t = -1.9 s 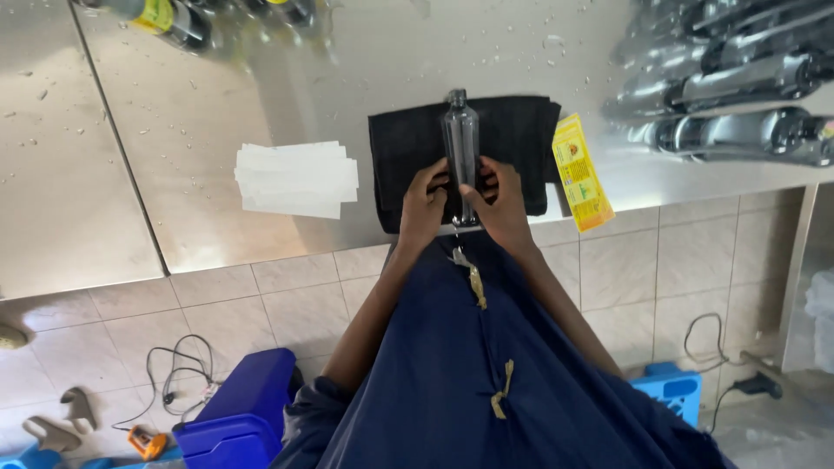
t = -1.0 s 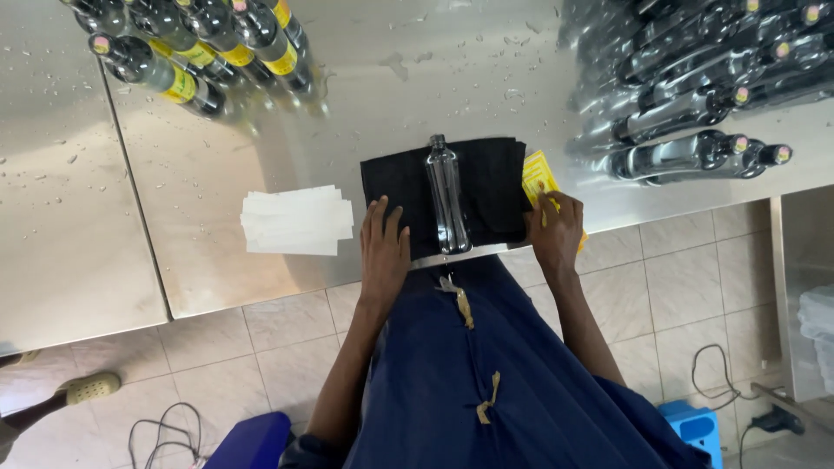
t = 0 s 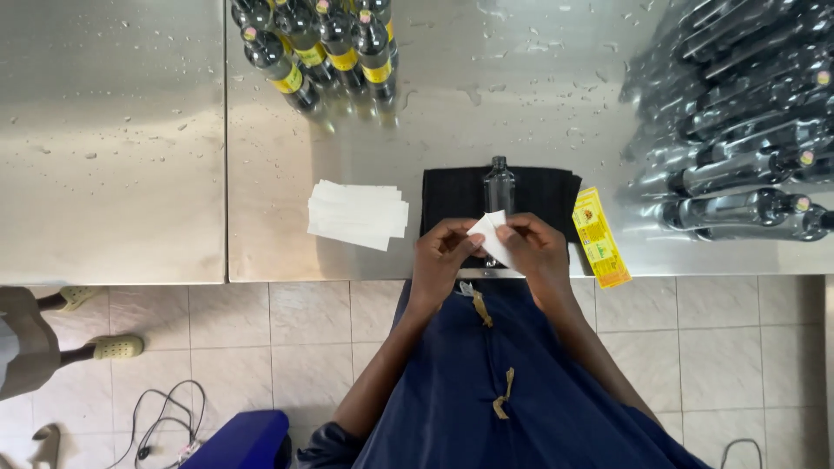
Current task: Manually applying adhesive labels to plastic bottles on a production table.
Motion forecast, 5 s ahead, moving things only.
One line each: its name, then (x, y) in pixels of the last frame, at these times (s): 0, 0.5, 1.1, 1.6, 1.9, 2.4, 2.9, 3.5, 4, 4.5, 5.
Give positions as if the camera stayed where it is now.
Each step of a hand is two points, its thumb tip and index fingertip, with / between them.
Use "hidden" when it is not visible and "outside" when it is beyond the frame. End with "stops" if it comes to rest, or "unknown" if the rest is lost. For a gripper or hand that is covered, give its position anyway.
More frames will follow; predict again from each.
yellow adhesive label: (506, 245) (464, 240) (484, 230) (464, 237) (460, 243) (520, 219) (525, 215) (481, 193) (503, 231) (510, 205) (510, 208)
white label backing strip: hidden hidden hidden hidden hidden (384, 215) (356, 213) stops
left hand: (482, 237)/(478, 222) (443, 209)/(426, 177) (462, 243)/(467, 219) (461, 263)/(453, 219) (452, 245)/(464, 225) (331, 201)/(339, 197) (477, 227)/(483, 208) (455, 208)/(456, 198) (488, 233)/(479, 237) (494, 208)/(484, 216) (492, 211)/(482, 214)
right hand: (502, 231)/(503, 226) (530, 231)/(530, 216) (499, 231)/(501, 225) (483, 233)/(481, 225) (468, 250)/(463, 240) (570, 220)/(572, 215) (553, 217)/(554, 209) (508, 241)/(492, 234) (516, 234)/(520, 237) (519, 208)/(523, 209) (521, 210)/(523, 211)

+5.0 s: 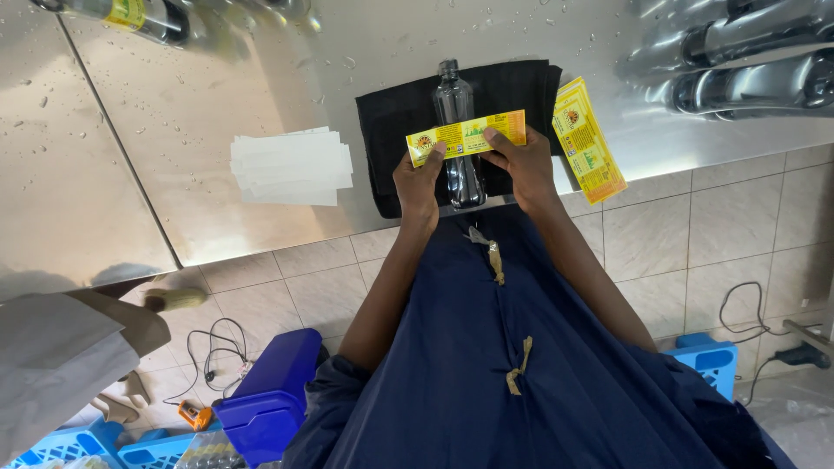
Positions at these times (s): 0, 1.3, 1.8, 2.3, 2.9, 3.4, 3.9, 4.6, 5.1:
dark plastic bottle: (459, 134) (459, 134) (459, 134) (460, 119) (453, 152) (431, 158) (350, 219) (375, 216) (379, 214)
yellow adhesive label: (467, 137) (464, 140) (463, 141) (464, 139) (459, 185) (443, 187) (366, 224) (386, 223) (401, 221)
left hand: (446, 143)/(438, 145) (444, 147)/(436, 144) (447, 146)/(437, 146) (445, 145)/(434, 138) (405, 162)/(429, 149) (394, 160)/(421, 127) (353, 182)/(330, 170) (397, 193)/(371, 142) (391, 207)/(356, 154)
right hand: (484, 132)/(491, 127) (482, 135)/(490, 128) (475, 135)/(485, 132) (453, 193)/(465, 156) (431, 200)/(454, 179) (430, 229)/(445, 185) (421, 224)/(426, 188) (401, 244)/(404, 182) (405, 219)/(409, 164)

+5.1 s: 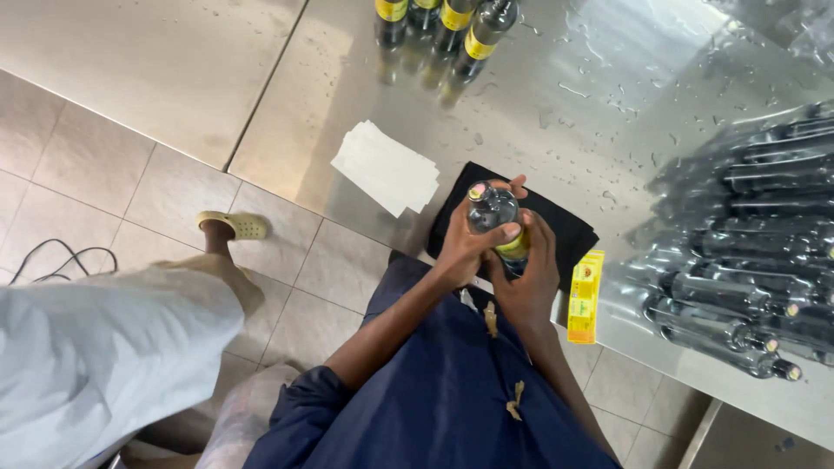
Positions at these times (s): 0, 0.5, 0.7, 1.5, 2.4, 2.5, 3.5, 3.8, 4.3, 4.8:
dark plastic bottle: (500, 228) (484, 246) (489, 247) (464, 198) (404, 68) (400, 45) (410, 12) stops
dark plastic bottle: (723, 294) (723, 294) (723, 294) (723, 294) (723, 294) (714, 293) (619, 276) (517, 236) (531, 236) (516, 229)
yellow adhesive label: (512, 242) (494, 269) (494, 268) (475, 215) (409, 84) (404, 59) (412, 29) stops
left hand: (517, 228)/(505, 184) (486, 259)/(505, 210) (491, 274)/(515, 211) (487, 205)/(457, 167) (425, 95)/(406, 62) (420, 71)/(397, 40) (471, 230)/(476, 219) (482, 237)/(489, 226) (493, 236)/(510, 222) (484, 238)/(503, 223)
right hand: (487, 249)/(525, 215) (463, 280)/(489, 240) (467, 287)/(479, 252) (465, 242)/(508, 215) (576, 259)/(622, 247) (624, 274)/(674, 270) (644, 256)/(684, 268) (532, 193)/(541, 202) (524, 237)/(548, 236) (497, 243)/(533, 234)

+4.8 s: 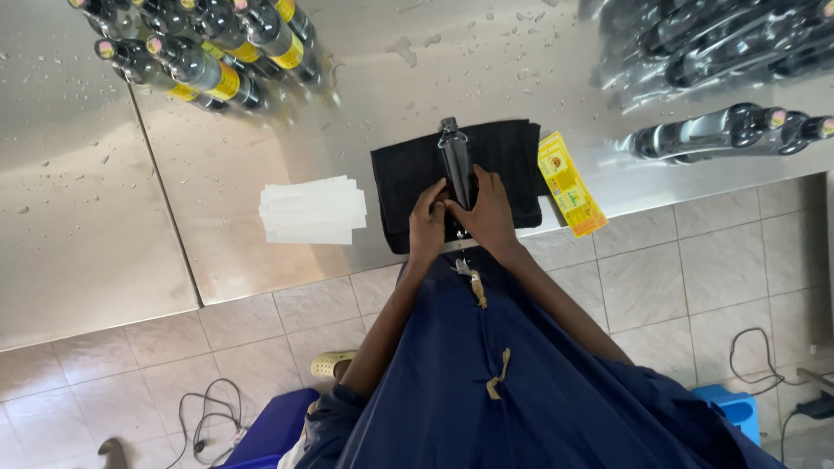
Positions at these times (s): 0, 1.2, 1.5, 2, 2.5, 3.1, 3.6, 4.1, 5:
yellow adhesive label: (571, 184) (571, 178) (574, 189) (585, 211) (590, 216) (503, 249) (474, 216) (447, 213) (433, 201)
white label backing strip: hidden hidden hidden hidden hidden hidden (442, 229) (374, 199) (320, 216)
left hand: (437, 202)/(443, 176) (428, 214)/(436, 187) (441, 213)/(447, 191) (542, 197)/(532, 181) (527, 200)/(515, 189) (480, 212)/(465, 182) (437, 232)/(442, 198) (340, 202)/(361, 195) (423, 209)/(411, 189)
right hand: (449, 200)/(476, 166) (546, 191)/(559, 177) (574, 195)/(573, 189) (558, 212)/(567, 183) (586, 190)/(582, 186) (512, 205)/(510, 185) (461, 224)/(467, 212) (490, 210)/(495, 200) (499, 195)/(502, 168)

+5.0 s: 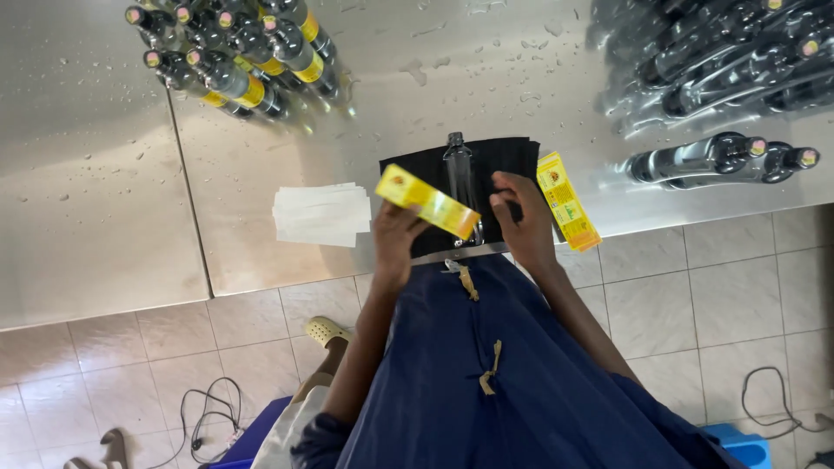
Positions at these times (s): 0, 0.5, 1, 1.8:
yellow adhesive label: (427, 202) (434, 207) (467, 202) (468, 190)
left hand: (420, 211)/(410, 192) (417, 210)/(408, 195) (451, 199)/(448, 200) (454, 189)/(445, 192)
right hand: (491, 200)/(495, 176) (493, 206)/(505, 207) (476, 207)/(480, 207) (472, 190)/(483, 186)

